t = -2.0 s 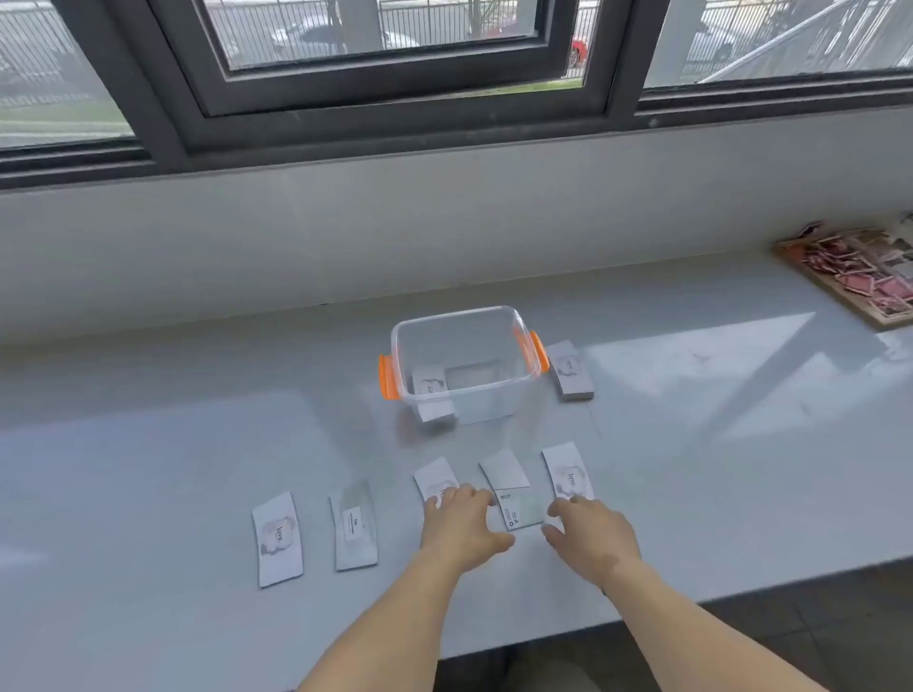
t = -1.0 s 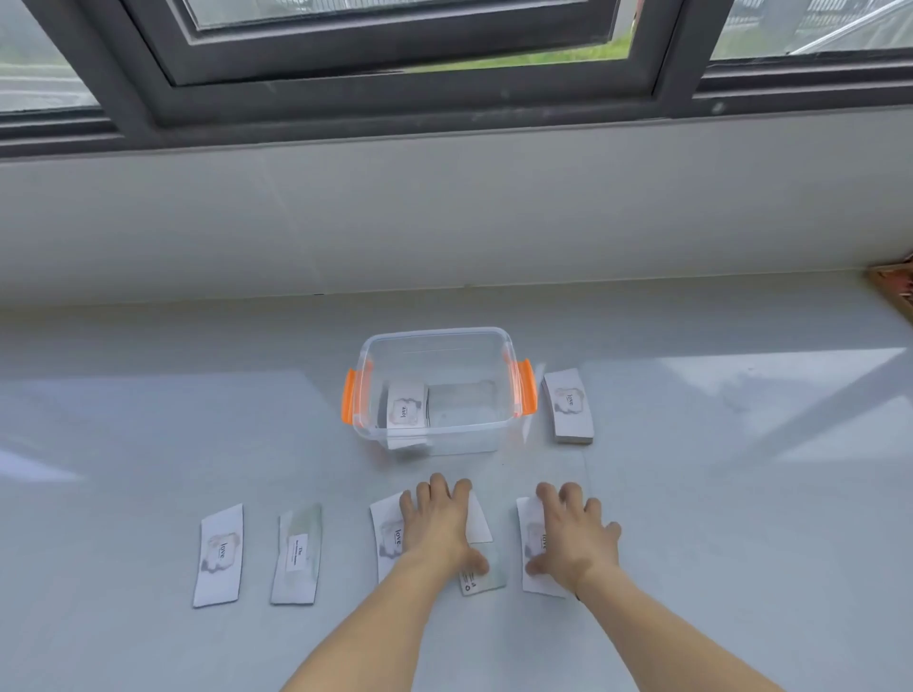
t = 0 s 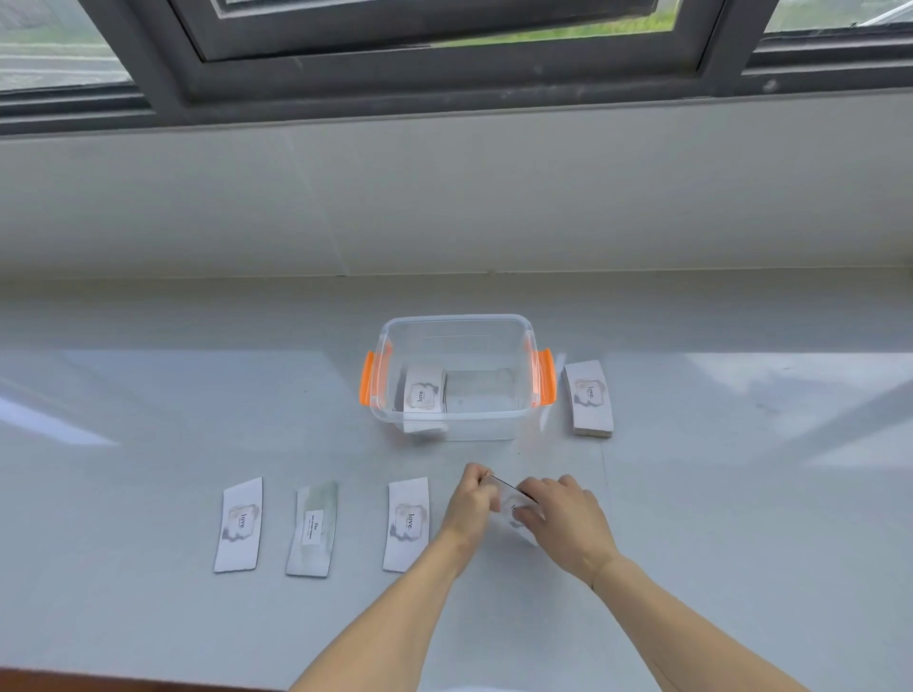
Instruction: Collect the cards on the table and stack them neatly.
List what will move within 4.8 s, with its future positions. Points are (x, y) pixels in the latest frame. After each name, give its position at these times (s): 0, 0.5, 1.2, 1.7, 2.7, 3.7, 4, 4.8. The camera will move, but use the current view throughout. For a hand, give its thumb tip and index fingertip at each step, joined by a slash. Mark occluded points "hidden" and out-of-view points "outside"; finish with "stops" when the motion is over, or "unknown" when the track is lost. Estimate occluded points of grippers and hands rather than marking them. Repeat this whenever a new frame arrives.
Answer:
white printed card: (515, 512) (501, 501) (499, 499) (498, 508) (488, 529) stops
white printed card: (407, 524) (419, 526) (407, 510) (462, 477) hidden hidden hidden hidden
pale green labeled card: (312, 528) (312, 528) (312, 528) (312, 528) (312, 528) (400, 477) (471, 505) hidden
left hand: (495, 505)/(493, 487) (423, 526)/(426, 471) (400, 492)/(407, 464) (439, 476)/(433, 465) (406, 496)/(399, 475) (381, 470)/(377, 458) (442, 505)/(445, 497) (424, 515)/(439, 480)
right hand: (520, 505)/(516, 495) (539, 516)/(515, 494) (526, 508)/(512, 489) (519, 525)/(512, 500) (489, 544)/(505, 523) (499, 544)/(505, 518) (492, 541)/(507, 481) (490, 534)/(505, 516)

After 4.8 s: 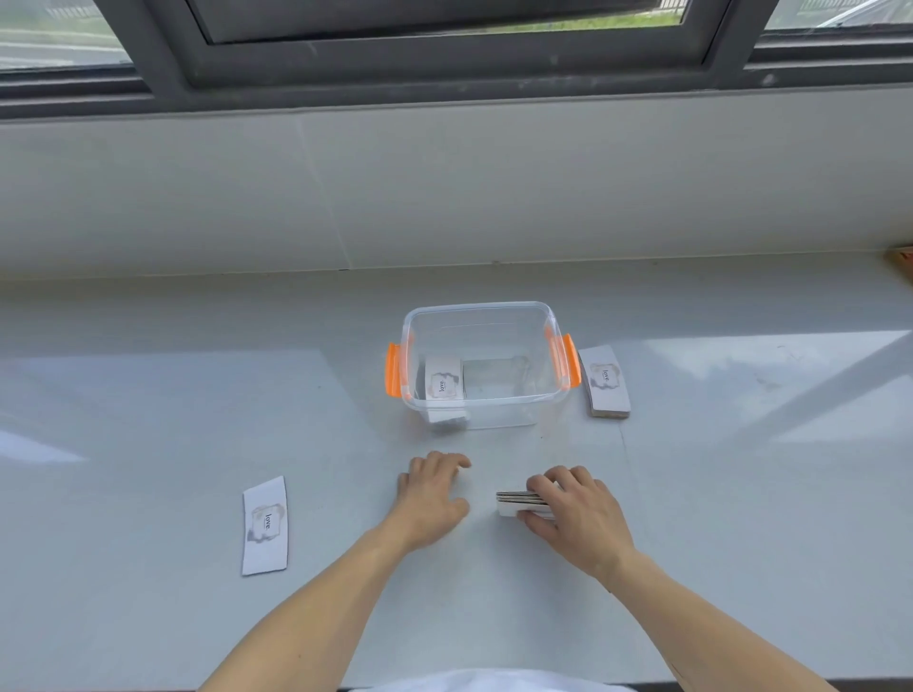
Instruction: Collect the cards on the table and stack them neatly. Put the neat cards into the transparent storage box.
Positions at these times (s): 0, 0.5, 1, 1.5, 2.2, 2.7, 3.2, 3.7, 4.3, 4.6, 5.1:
white printed card: (521, 507) (522, 508) (522, 509) (522, 510) (527, 512) (519, 506) (496, 516) (496, 513) (618, 483) (628, 435) (610, 371)
white printed card: (265, 525) (264, 526) (290, 469) (460, 475) hidden hidden hidden hidden hidden hidden hidden
left hand: (458, 502)/(467, 468) (269, 543)/(260, 467) (288, 474)/(289, 452) (435, 483)/(433, 476) (517, 533)/(512, 506) (502, 507)/(500, 492) (463, 518)/(471, 500) (465, 510)/(473, 497) (614, 490)/(598, 475) (618, 442)/(615, 430) (608, 380)/(606, 375)
right hand: (525, 516)/(536, 498) (524, 527)/(534, 497) (524, 528)/(532, 494) (523, 529)/(527, 474) (528, 529)/(532, 487) (521, 516)/(528, 499) (510, 528)/(516, 507) (518, 517)/(520, 498) (628, 485)/(634, 477) (640, 440)/(641, 436) (629, 378)/(626, 372)

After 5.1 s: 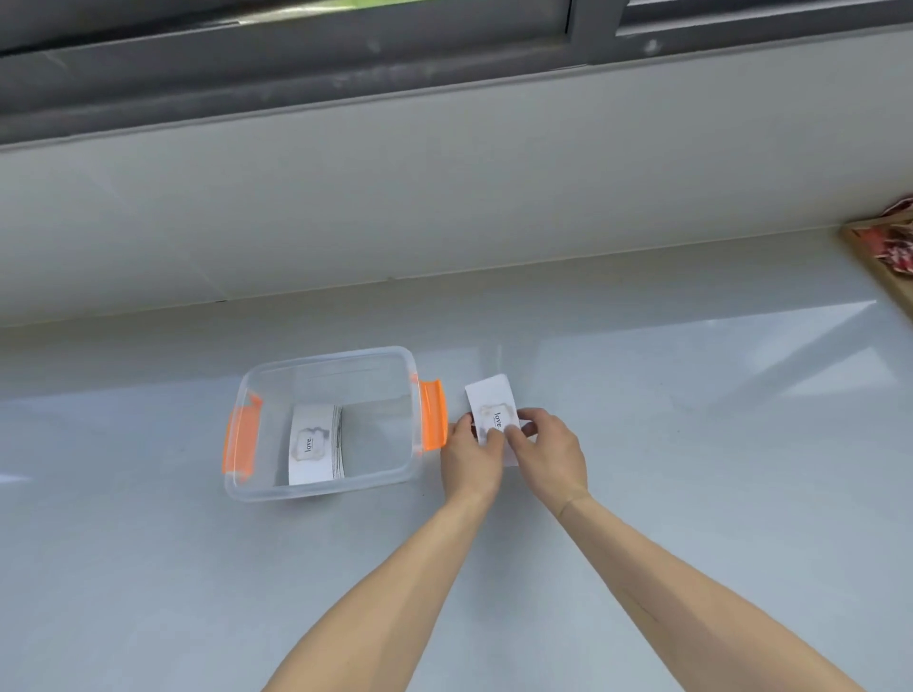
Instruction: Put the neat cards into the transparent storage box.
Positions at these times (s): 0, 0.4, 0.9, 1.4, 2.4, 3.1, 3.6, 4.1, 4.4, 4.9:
stack of white cards: (499, 428) (501, 435) (504, 444) (500, 511) (289, 599) (284, 595) (279, 597) (287, 595) (302, 594) (323, 591)
left hand: (491, 427)/(492, 419) (496, 415)/(485, 413) (496, 433)/(481, 422) (490, 527)/(459, 491) (277, 619)/(279, 581) (280, 616)/(280, 555) (234, 603)/(245, 554) (241, 588)/(259, 550) (276, 599)/(288, 549) (305, 655)/(313, 575)
right hand: (513, 424)/(516, 413) (510, 416)/(526, 401) (501, 444)/(506, 438) (497, 528)/(517, 498) (310, 616)/(297, 583) (305, 618)/(302, 580) (301, 618)/(303, 583) (306, 617)/(307, 584) (309, 614)/(311, 583) (335, 610)/(318, 568)

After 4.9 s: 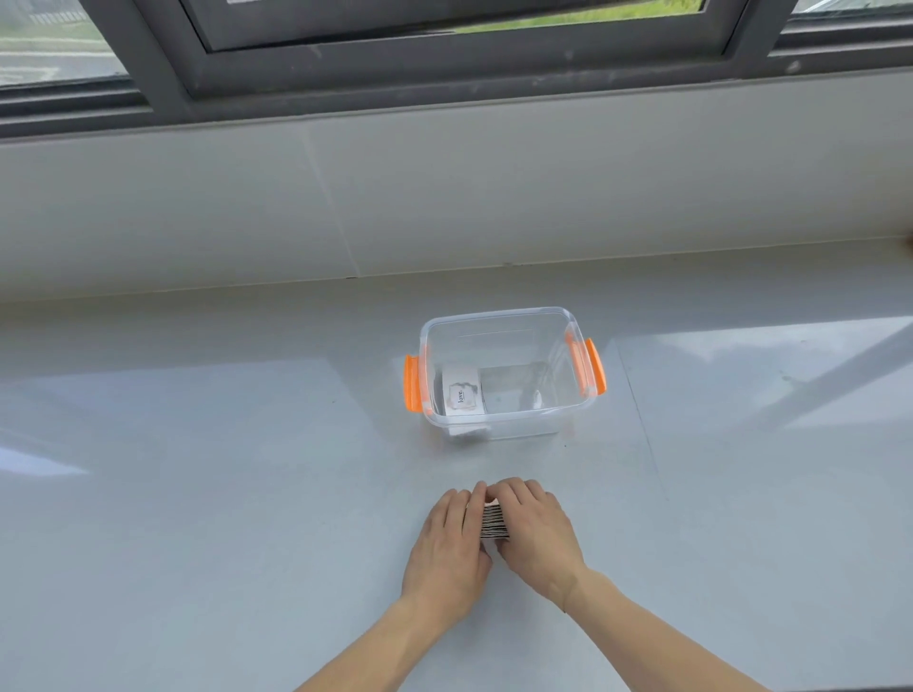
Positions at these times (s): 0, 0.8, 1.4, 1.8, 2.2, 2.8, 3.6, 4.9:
stack of white cards: (494, 519) (509, 516) (506, 518) (496, 522) (487, 515) (492, 527) (501, 519) (533, 367)
left hand: (483, 574)/(481, 507) (474, 573)/(474, 506) (475, 574)/(475, 507) (469, 555)/(477, 498) (461, 530)/(466, 500) (460, 540)/(469, 512) (471, 543)/(465, 497) (518, 371)/(517, 370)
right hand: (507, 535)/(487, 499) (545, 556)/(560, 479) (514, 568)/(530, 483) (503, 544)/(492, 502) (504, 530)/(496, 499) (512, 546)/(506, 516) (515, 554)/(509, 506) (574, 362)/(567, 359)

